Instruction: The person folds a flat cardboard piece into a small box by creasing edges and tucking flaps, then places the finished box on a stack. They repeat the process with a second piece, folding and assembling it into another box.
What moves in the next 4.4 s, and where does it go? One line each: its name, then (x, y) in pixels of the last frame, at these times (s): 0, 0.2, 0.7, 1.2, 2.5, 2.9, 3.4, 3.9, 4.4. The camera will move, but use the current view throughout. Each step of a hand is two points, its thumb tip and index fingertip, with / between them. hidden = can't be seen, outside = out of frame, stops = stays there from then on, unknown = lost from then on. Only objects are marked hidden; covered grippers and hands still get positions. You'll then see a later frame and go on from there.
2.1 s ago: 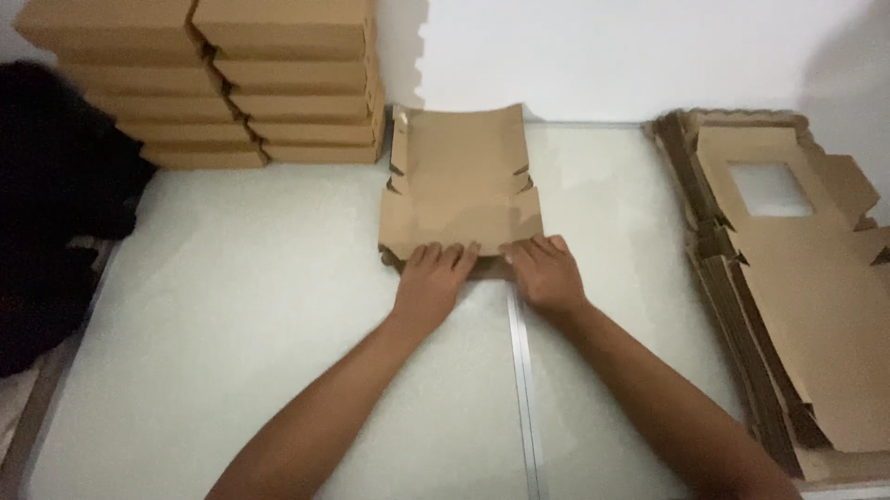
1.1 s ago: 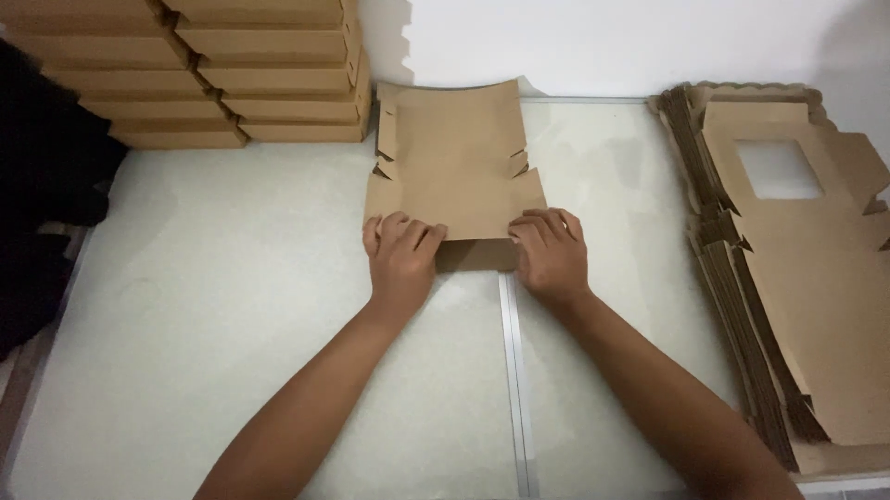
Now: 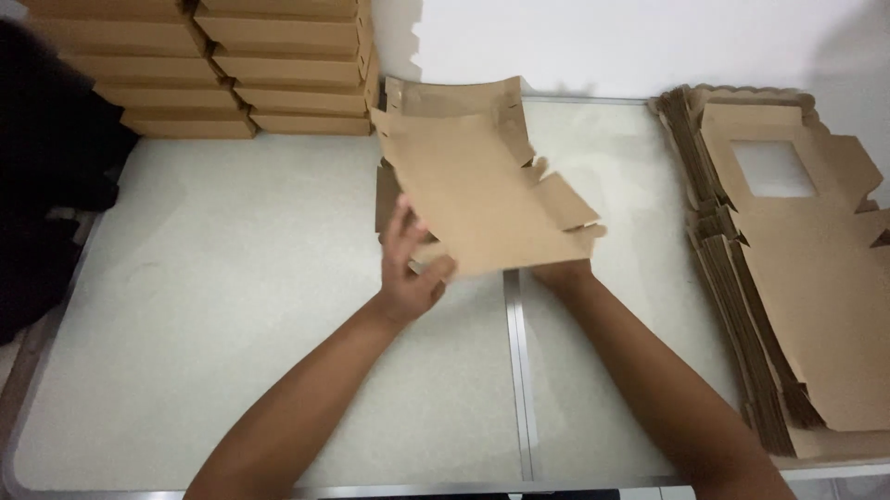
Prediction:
flat brown cardboard box blank: (480, 194) (487, 200) (484, 204) (469, 220) (482, 225) (481, 224) (480, 225) stops
left hand: (451, 251)/(449, 260) (464, 261)/(459, 268) (431, 269)/(436, 269) (423, 308)/(421, 315) (426, 298)/(429, 277) (439, 307)/(437, 294) (471, 320)/(451, 284) (448, 315)/(448, 284) (420, 312)/(433, 274)
right hand: (521, 234)/(540, 190) (531, 229)/(568, 181) (532, 278)/(596, 229) (529, 311)/(528, 302) (520, 296)/(524, 287) (501, 315)/(502, 285) (484, 314)/(492, 286) (504, 310)/(496, 278) (538, 309)/(518, 270)

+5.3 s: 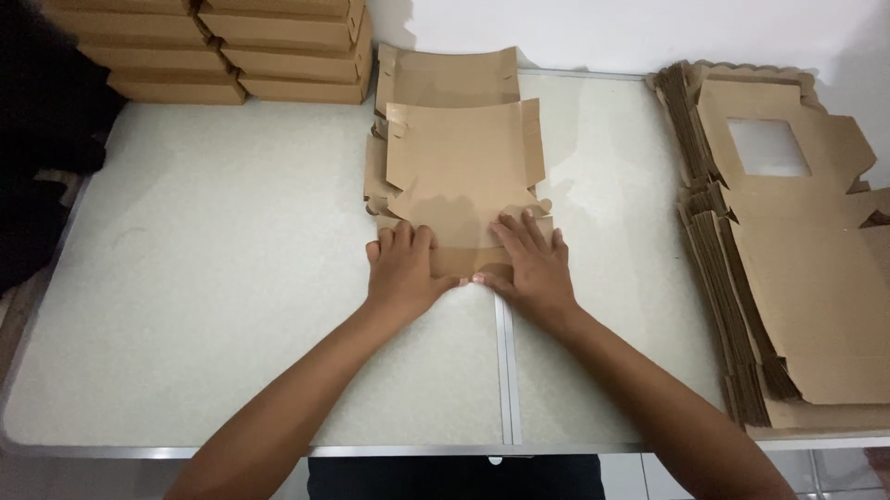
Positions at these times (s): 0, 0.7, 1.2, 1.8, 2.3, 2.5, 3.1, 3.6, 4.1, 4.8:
flat brown cardboard box blank: (462, 193) (463, 192) (468, 211) (495, 221) (526, 220) (527, 219) (534, 218) stops
left hand: (457, 286)/(433, 252) (430, 281)/(426, 281) (430, 290)/(421, 294) (435, 282)/(439, 279) (458, 286)/(454, 289) (449, 285)/(444, 285) (442, 271)/(432, 264) (434, 263)/(419, 235) (414, 262)/(412, 242) (429, 282)/(430, 235)
right hand: (474, 273)/(491, 227) (565, 249)/(529, 222) (583, 266)/(545, 214) (530, 270)/(532, 269) (515, 278)/(519, 280) (520, 281)/(519, 282) (522, 280)/(531, 243) (520, 278)/(525, 249) (543, 284)/(543, 265) (500, 300)/(499, 271)

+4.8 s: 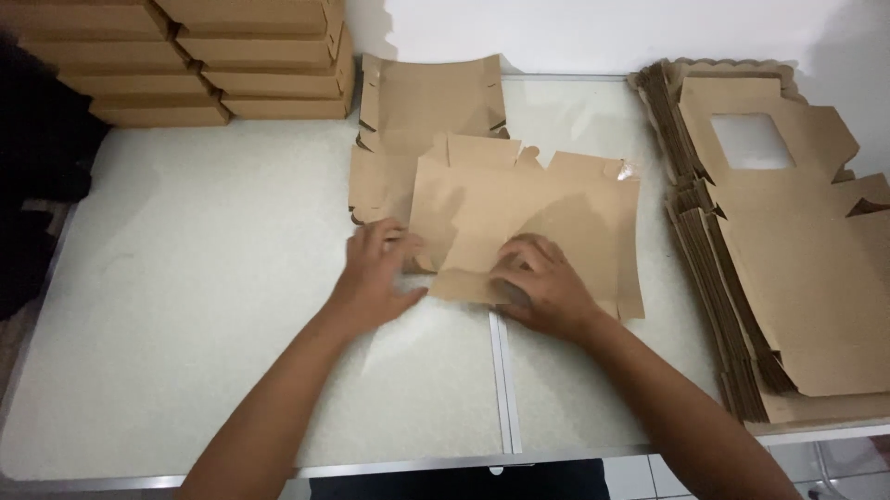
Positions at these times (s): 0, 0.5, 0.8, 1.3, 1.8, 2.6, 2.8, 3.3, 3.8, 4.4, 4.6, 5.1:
flat brown cardboard box blank: (526, 224) (525, 226) (524, 227) (518, 231) (517, 231) (517, 231) (518, 230) (525, 215) (490, 210) (446, 194) (449, 198) (457, 183)
left hand: (421, 293)/(419, 246) (437, 281)/(437, 276) (437, 284)/(440, 270) (448, 290)/(441, 273) (460, 291)/(445, 268) (444, 299)/(446, 272) (447, 297)/(447, 262) (443, 299)/(425, 213) (411, 256)/(428, 251) (419, 255)/(418, 258) (438, 269)/(434, 270) (428, 262)/(429, 263)
right hand: (493, 307)/(491, 278) (491, 280)/(496, 276) (492, 279)/(496, 272) (485, 287)/(491, 261) (470, 294)/(482, 256) (494, 294)/(485, 259) (490, 302)/(480, 258) (508, 276)/(496, 268) (502, 275)/(505, 280) (486, 297)/(478, 300) (469, 294)/(469, 295) (541, 230)/(541, 232)

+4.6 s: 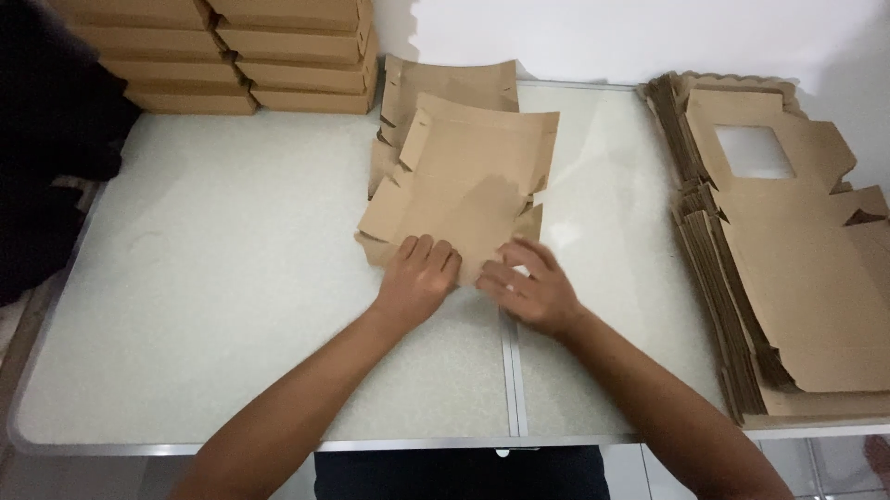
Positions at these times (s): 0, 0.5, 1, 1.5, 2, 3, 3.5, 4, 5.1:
flat brown cardboard box blank: (464, 190) (473, 177) (484, 178) (498, 148) (449, 169) (441, 185) (381, 205) (381, 206) (408, 207)
small stack of brown cardboard box blanks: (449, 144) (449, 144) (449, 144) (449, 144) (449, 144) (449, 144) (449, 144) (447, 142) (525, 150)
left hand: (452, 259)/(447, 259) (442, 250)/(444, 252) (441, 244)/(449, 224) (422, 235)/(406, 207) (411, 223)/(382, 193) (426, 249)/(430, 247) (418, 245)/(419, 246) (418, 254)/(426, 251) (418, 266)/(426, 253)
right hand: (482, 281)/(482, 282) (551, 225)/(552, 227) (499, 265)/(494, 260) (559, 222)/(559, 224) (514, 258)/(517, 267) (524, 262)/(523, 255) (526, 237)/(545, 203) (489, 258)/(494, 218) (578, 230)/(593, 210)

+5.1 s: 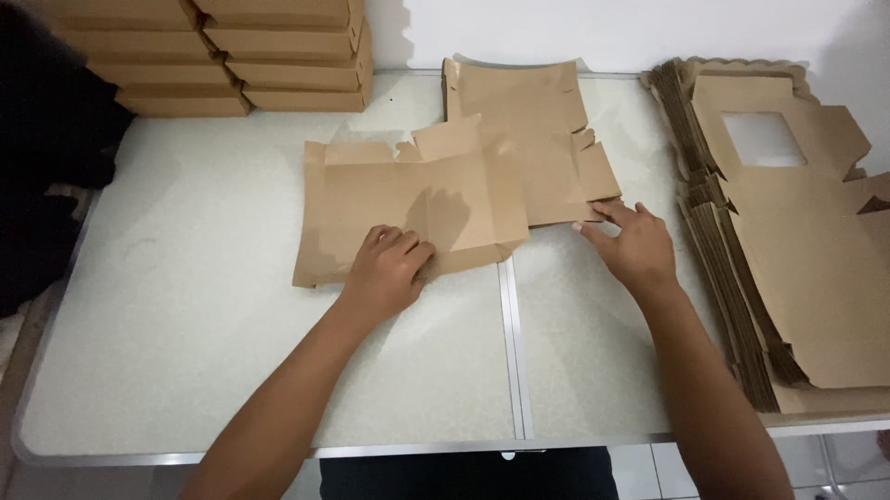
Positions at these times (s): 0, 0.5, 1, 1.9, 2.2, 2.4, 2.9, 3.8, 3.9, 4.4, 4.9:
flat brown cardboard box blank: (407, 207) (402, 202) (408, 204) (419, 247) (427, 227) (435, 213) (437, 216) (451, 209) (450, 208) (449, 209) (442, 212)
small stack of brown cardboard box blanks: (526, 144) (511, 142) (504, 142) stops
left hand: (419, 266)/(427, 253) (417, 260)/(428, 250) (424, 259)/(429, 254) (453, 308)/(443, 304) (458, 293)/(435, 266) (460, 288)/(441, 251) (452, 284)/(442, 254) (437, 269)/(436, 220) (438, 272)/(432, 219) (417, 276)/(409, 217) (436, 271)/(447, 258)
right hand: (582, 226)/(598, 205) (549, 222)/(556, 222) (572, 208)/(566, 207) (496, 311)/(505, 307) (487, 296)/(505, 270) (485, 291)/(501, 261) (493, 294)/(500, 250) (529, 291)/(519, 250) (532, 292)/(519, 251) (547, 299)/(523, 251) (508, 302)/(518, 291)

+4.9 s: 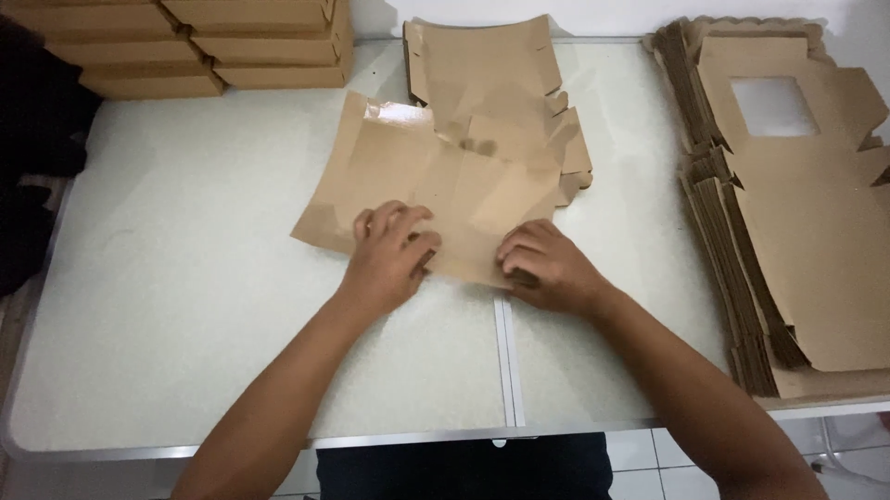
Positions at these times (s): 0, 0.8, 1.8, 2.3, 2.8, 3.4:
flat brown cardboard box blank: (428, 194) (441, 174) (455, 145) (459, 147) (465, 172) (468, 162)
left hand: (424, 256)/(435, 243) (430, 253)/(425, 265) (413, 239)/(409, 245) (425, 236)/(400, 227) (440, 272)/(415, 246) (450, 257)/(426, 227)
right hand: (500, 286)/(509, 275) (540, 219)/(549, 211) (526, 227)/(522, 221) (514, 220)/(520, 198) (476, 268)/(503, 224) (480, 254)/(506, 216)

